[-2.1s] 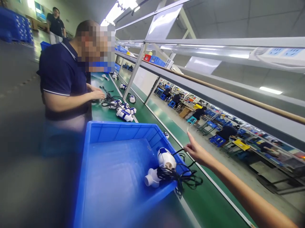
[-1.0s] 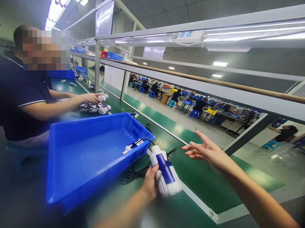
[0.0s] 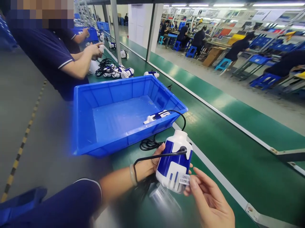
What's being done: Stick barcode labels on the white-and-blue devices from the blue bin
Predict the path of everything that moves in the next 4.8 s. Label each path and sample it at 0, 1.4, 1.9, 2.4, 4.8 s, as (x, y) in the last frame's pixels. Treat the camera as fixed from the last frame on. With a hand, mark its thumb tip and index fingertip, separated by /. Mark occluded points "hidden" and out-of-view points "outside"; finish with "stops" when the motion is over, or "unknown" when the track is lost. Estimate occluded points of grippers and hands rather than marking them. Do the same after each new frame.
small white barcode label: (184, 179) (178, 172) (178, 172) (181, 175) hidden
right hand: (191, 177)/(192, 169) (184, 173)/(193, 174) (184, 174)/(192, 173) (178, 173)/(193, 169) unknown

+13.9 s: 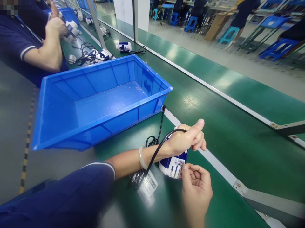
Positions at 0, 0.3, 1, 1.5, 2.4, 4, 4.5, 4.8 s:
white-and-blue device with black cord: (173, 160) (174, 162) (176, 163) (172, 162) (187, 156) (182, 98) stops
blue plastic bin: (104, 101) (104, 101) (104, 101) (104, 101) (104, 101) (104, 101) (118, 104) (129, 117)
left hand: (206, 120)/(191, 144) (208, 122)/(192, 146) (211, 127)/(193, 150) (210, 126)/(193, 149) (205, 158)/(198, 142) unknown
right hand: (184, 164)/(190, 166) (182, 164)/(189, 165) (174, 162)/(194, 153) (184, 162)/(187, 150) (202, 145)/(195, 139) (152, 116)/(137, 100) (137, 125)/(131, 127) (138, 150)/(127, 141)

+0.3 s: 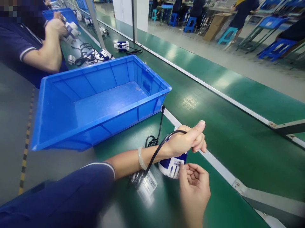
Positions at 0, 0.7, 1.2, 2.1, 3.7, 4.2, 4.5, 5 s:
white-and-blue device with black cord: (173, 160) (174, 161) (171, 161) (186, 155) (180, 97) stops
blue plastic bin: (103, 102) (103, 102) (103, 102) (103, 102) (103, 102) (116, 104) (128, 117) (184, 116)
left hand: (207, 121)/(191, 146) (210, 126)/(192, 149) (209, 125)/(191, 149) (204, 157)/(197, 141) unknown
right hand: (182, 164)/(188, 165) (174, 161)/(193, 153) (183, 161)/(187, 150) (201, 145)/(194, 139) (151, 116)/(136, 100) (136, 125)/(131, 127) (138, 150)/(126, 141) (172, 162)/(162, 149)

